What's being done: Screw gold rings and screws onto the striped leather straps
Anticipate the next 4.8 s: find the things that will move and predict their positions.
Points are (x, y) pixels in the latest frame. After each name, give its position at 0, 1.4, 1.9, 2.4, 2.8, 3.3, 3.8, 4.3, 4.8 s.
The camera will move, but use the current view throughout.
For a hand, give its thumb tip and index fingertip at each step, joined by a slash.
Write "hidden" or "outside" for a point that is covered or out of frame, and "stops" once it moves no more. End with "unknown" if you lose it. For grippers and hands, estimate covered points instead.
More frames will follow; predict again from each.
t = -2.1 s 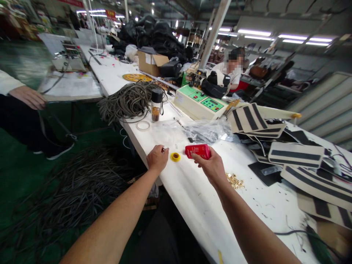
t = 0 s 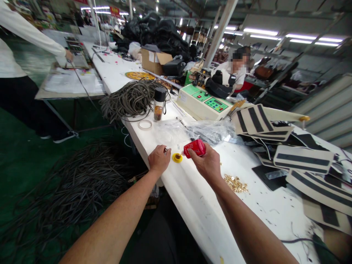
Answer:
red glue bottle: (195, 149) (195, 148) (195, 149) (196, 151) (204, 156) (207, 161) (207, 160) (208, 161) (223, 173)
right hand: (192, 150)/(194, 150) (193, 149)/(194, 148) (193, 150)/(194, 148) (193, 151)/(196, 152) (199, 154)/(202, 156) (203, 157)/(204, 158) (202, 157)/(204, 158) (203, 157)/(205, 159) (218, 169)/(219, 169)

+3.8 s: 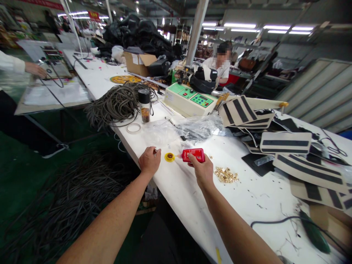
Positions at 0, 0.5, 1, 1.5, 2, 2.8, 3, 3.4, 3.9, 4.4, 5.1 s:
red glue bottle: (193, 155) (194, 156) (203, 165) (225, 219) outside (250, 239) (231, 178) (183, 133) (179, 133) stops
white glue bottle cap: (155, 151) (155, 151) (157, 150) (184, 185) outside (278, 239) (256, 164) (186, 121) (183, 124) stops
white-handled awl: hidden hidden hidden hidden hidden hidden hidden hidden (194, 154) (197, 159) (260, 195)
left hand: (159, 150)/(157, 151) (159, 150)/(157, 151) (159, 151)/(158, 151) (179, 180)/(175, 179) (231, 250)/(214, 236) (228, 234)/(218, 220) (212, 208)/(208, 211) (202, 194)/(202, 199) (201, 193)/(201, 199) (200, 193)/(202, 185) (214, 178)/(213, 170)
right hand: (190, 153)/(193, 154) (191, 154)/(194, 155) (205, 163)/(206, 163) (239, 234)/(229, 215) outside (259, 256)/(257, 239) (236, 183)/(240, 175) (184, 136)/(186, 130) (185, 137)/(188, 128) (201, 164)/(198, 163) (276, 205)/(258, 200)

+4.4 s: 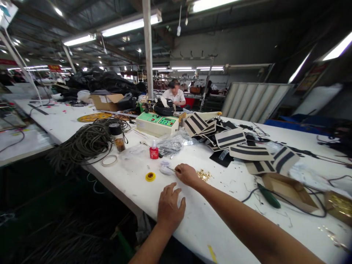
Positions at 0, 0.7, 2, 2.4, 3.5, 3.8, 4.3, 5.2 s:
white-handled awl: (173, 169) (219, 179) (173, 183) (160, 170) (163, 171) (168, 174) (170, 180) (170, 180)
small gold ring: hidden hidden hidden (152, 184) (152, 185) (159, 188) stops
left hand: (181, 198)/(181, 189) (189, 180)/(187, 174) (172, 191)/(171, 189) (153, 186)/(154, 185) (153, 186)/(154, 185) (158, 187)/(159, 186) stops
right hand: (177, 172)/(175, 173) (226, 181)/(218, 184) (172, 188)/(172, 184) (158, 169)/(157, 169) (162, 168)/(161, 169) (170, 170)/(168, 172) (171, 174)/(171, 179) (169, 175)/(170, 179)

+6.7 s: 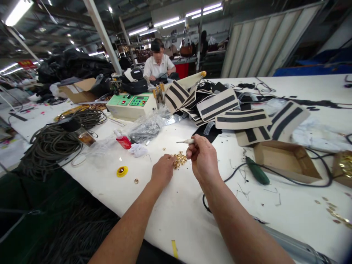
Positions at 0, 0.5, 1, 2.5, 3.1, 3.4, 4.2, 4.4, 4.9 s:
white-handled awl: (189, 141) (183, 145) (166, 160) (163, 161) (176, 153) (179, 152) (164, 164) stops
small gold ring: hidden (173, 165) (158, 174) (147, 183) (138, 185) (134, 187) stops
left hand: (172, 164)/(177, 159) (173, 165)/(172, 165) (156, 174)/(158, 174) (145, 186)/(147, 186) (145, 176)/(145, 175) (167, 164)/(171, 163) (156, 172)/(155, 170) stops
right hand: (195, 135)/(194, 141) (189, 139)/(187, 144) (168, 152)/(169, 159) (164, 154)/(166, 161) (181, 145)/(179, 152) (183, 144)/(182, 151) (164, 157)/(165, 163) stops

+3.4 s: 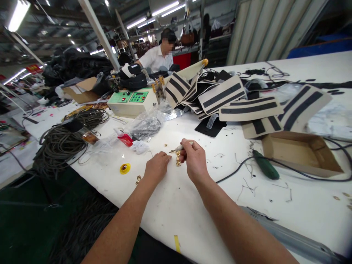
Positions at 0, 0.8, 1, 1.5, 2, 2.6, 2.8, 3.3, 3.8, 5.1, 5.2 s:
white-handled awl: (179, 148) (164, 161) (162, 162) (162, 162) (160, 161) (181, 144) (183, 145) (175, 150) (155, 165) stops
small gold ring: hidden hidden hidden hidden hidden hidden (180, 163) (165, 167) (145, 174) stops
left hand: (169, 160)/(173, 159) (156, 169)/(156, 167) (155, 169)/(155, 167) (156, 169)/(156, 167) (152, 171)/(152, 169) (166, 170)/(167, 168) (179, 166)/(179, 165) (166, 168)/(166, 167) (144, 175)/(148, 173) stops
right hand: (183, 139)/(182, 147) (163, 153)/(165, 160) (163, 154)/(164, 160) (162, 155)/(164, 161) (161, 154)/(161, 158) (186, 136)/(184, 142) (186, 136)/(185, 142) (177, 141)/(177, 147) (154, 157)/(156, 162) stops

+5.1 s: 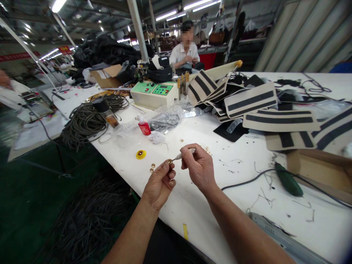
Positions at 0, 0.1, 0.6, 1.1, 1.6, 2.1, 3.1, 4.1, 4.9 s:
white-handled awl: (180, 155) (181, 155) (175, 160) (211, 137) (214, 135) (175, 147) (143, 148) (197, 181) (194, 183)
small gold ring: (169, 161) (170, 161) (163, 166) (163, 171) hidden hidden (163, 173) stops
small gold ring: hidden hidden hidden hidden (204, 154) (165, 165) (126, 194) (185, 189) (184, 190)
left hand: (170, 164)/(169, 163) (170, 163)/(169, 163) (164, 168)/(164, 168) (167, 176)/(167, 170) (197, 158)/(202, 155) (171, 164)/(170, 165) (140, 186)/(148, 186) (189, 187)/(184, 185) (188, 189)/(185, 187)
right hand: (182, 147)/(182, 154) (182, 147)/(181, 154) (174, 155)/(172, 158) (219, 130)/(213, 134) (223, 129)/(216, 133) (175, 147)/(176, 146) (141, 147)/(143, 148) (196, 177)/(197, 180) (191, 181)/(194, 184)

